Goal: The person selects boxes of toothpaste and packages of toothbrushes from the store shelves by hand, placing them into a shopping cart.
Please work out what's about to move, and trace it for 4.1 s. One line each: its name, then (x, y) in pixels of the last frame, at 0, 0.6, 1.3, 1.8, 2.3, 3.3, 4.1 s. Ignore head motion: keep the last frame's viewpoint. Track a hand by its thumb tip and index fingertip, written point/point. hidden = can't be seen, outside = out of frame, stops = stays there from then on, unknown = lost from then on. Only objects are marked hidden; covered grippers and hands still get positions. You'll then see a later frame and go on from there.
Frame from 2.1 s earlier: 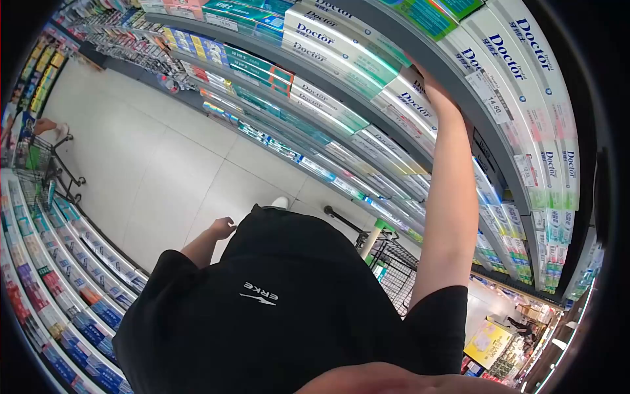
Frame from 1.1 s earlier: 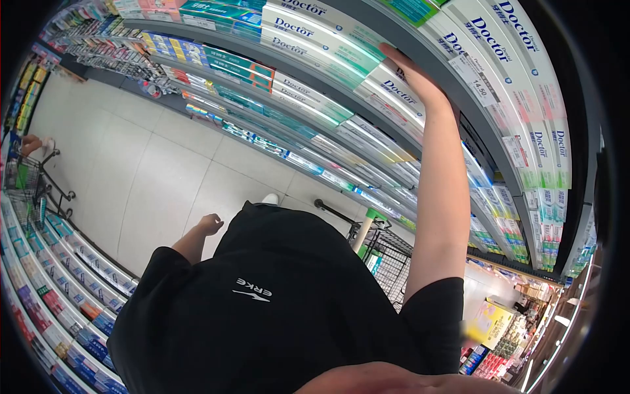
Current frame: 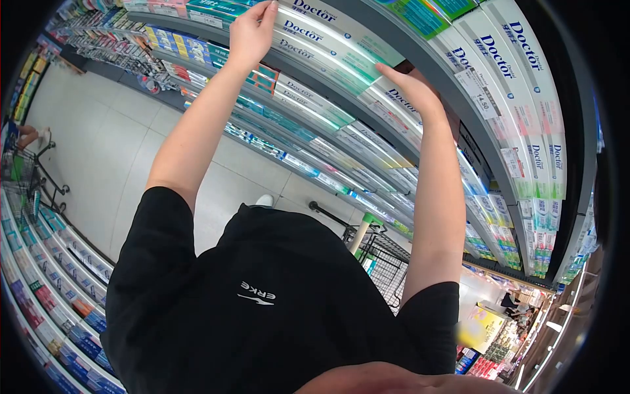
wire shopping cart with green trim: (384, 266) (384, 266) (384, 266) (384, 266) (384, 266) (384, 266) (407, 283)
white and green Doctor toothpaste box: (341, 27) (343, 30) (342, 26) (339, 19) (342, 18) (341, 29) (365, 41)
left hand: (272, 6)/(272, 6) (273, 14)/(271, 8) (276, 19)/(272, 9) (274, 19)/(270, 9) (267, 8)/(263, 3) (265, 21)/(276, 6) (430, 153)/(454, 131)
right hand: (373, 66)/(393, 54) (374, 68)/(393, 55) (385, 52)/(403, 44) (380, 44)/(407, 34) (377, 47)/(409, 28) (386, 43)/(409, 30) (366, 257)/(379, 252)

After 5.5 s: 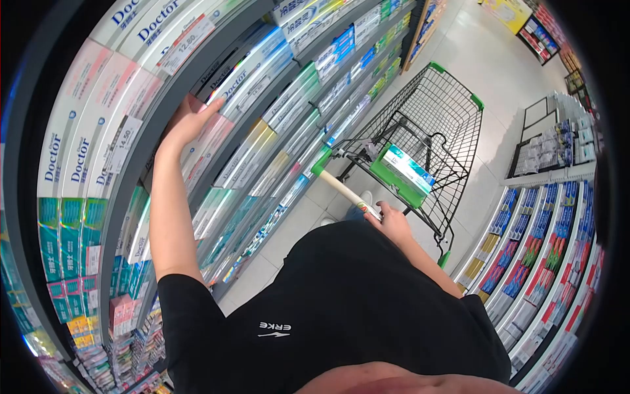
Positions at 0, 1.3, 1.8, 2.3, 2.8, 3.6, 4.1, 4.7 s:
wire shopping cart with green trim: (418, 148) (429, 169) (432, 181) (432, 185) (424, 190) (419, 181) stops
white and green Doctor toothpaste box: (406, 172) (406, 172) (403, 200) (404, 209) (431, 223) (367, 252) (338, 286) (274, 303)
left hand: (225, 100)/(194, 85) (368, 206)/(367, 184) (369, 235)/(365, 210) (372, 244)/(369, 221) (372, 242)/(368, 219) (300, 258)/(338, 248) (279, 296)/(306, 285) (222, 319)/(239, 310)
right hand: (367, 215)/(380, 207) (409, 213)/(407, 215) (411, 228)/(424, 207) (419, 235)/(429, 220) (435, 225)/(454, 211) (411, 245)/(407, 232) (376, 280)/(368, 266) (295, 299)/(290, 285)

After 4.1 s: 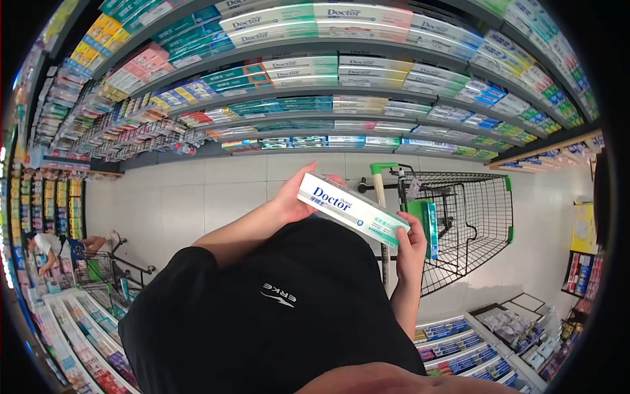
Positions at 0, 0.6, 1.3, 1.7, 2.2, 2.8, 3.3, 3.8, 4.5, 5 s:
white and green Doctor toothpaste box: (352, 210) (273, 166) (251, 72) (259, 18) (264, 9) (260, 9) (276, 7) (278, 8) (268, 10) (265, 9)
left hand: (312, 161)/(339, 178) (230, 137)/(258, 143) (209, 76)/(208, 59) (214, 29)/(206, 18) (224, 17)/(212, 10) (218, 24)/(212, 19) (225, 86)/(218, 76) (254, 231)/(246, 232) (247, 207)/(244, 208) (219, 46)/(212, 35)
right hand: (398, 227)/(398, 213) (323, 176)/(329, 164) (296, 73)/(304, 65) (301, 11)/outside outside (290, 1)/outside outside (300, 2)/outside (298, 3)/outside (304, 10)/outside

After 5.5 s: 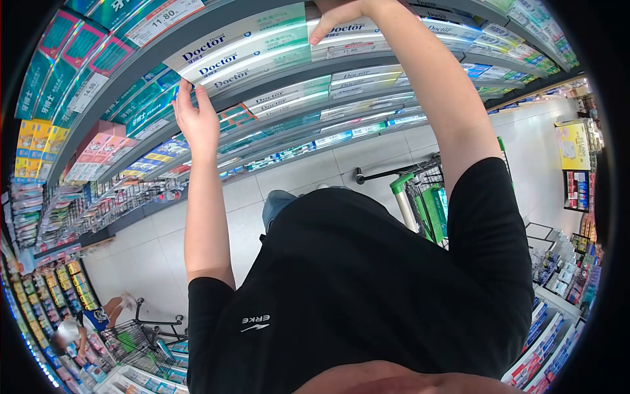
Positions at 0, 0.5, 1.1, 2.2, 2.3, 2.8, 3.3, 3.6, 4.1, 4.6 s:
right hand: (315, 40)/outside (320, 41)/(319, 1) (316, 45)/(307, 9) (308, 39)/(311, 4) (313, 41)/(314, 6) (316, 38)/(313, 6) (319, 38)/outside (311, 37)/(309, 3) (305, 38)/outside (309, 39)/outside

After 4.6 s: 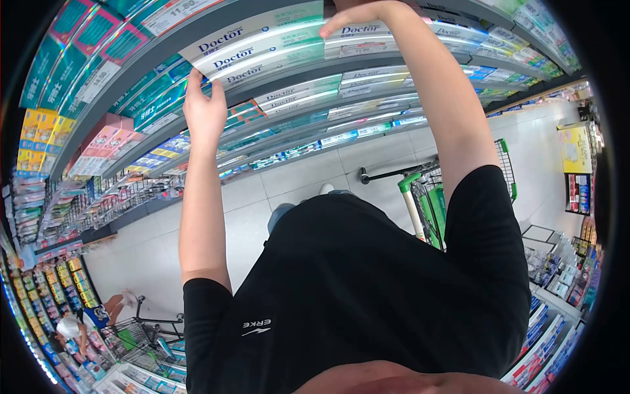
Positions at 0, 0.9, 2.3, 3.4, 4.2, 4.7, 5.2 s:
wire shopping cart with green trim: (448, 192) (448, 192) (433, 262) (374, 228) stops
teal toothpaste box: hidden hidden (419, 259) (341, 333) (207, 295) (136, 158) (127, 122)
left hand: (216, 80)/(204, 65) (240, 213)/(237, 207) (372, 269)/(356, 265) (323, 308)/(329, 281) (223, 285)/(215, 270) (174, 226)/(151, 217) (228, 262)/(221, 266)
right hand: (324, 37)/outside (429, 169)/(436, 160) (410, 265)/(422, 260) (376, 319)/(406, 314) (253, 288)/(243, 271) (180, 156)/(157, 137) (157, 110)/(138, 93)

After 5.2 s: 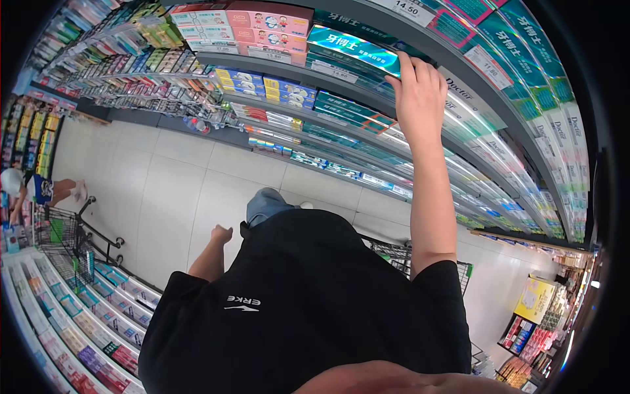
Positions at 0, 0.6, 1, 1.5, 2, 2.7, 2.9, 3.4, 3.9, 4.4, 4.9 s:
teal toothpaste box: (354, 50) (350, 42) (348, 38) (352, 41) (368, 46) stops
left hand: (233, 228)/(220, 227) (198, 116)/(193, 119) (181, 29)/(187, 24) (180, 31)/(190, 28) (180, 34)/(184, 31) (314, 47)/(323, 32) (316, 48)/(324, 34) (305, 46)/(303, 28) (186, 23)/(188, 23) (180, 27)/(179, 29) (172, 17)/(180, 17)
right hand: (390, 77)/(401, 52) (384, 71)/(394, 49) (385, 67)/(392, 46) (379, 68)/(387, 50) (393, 105)/(399, 98) (414, 83)/(422, 70) (415, 80)/(421, 74) (422, 85)/(425, 77) (398, 153)/(399, 150) (395, 170)/(395, 166) (391, 165)/(390, 163)

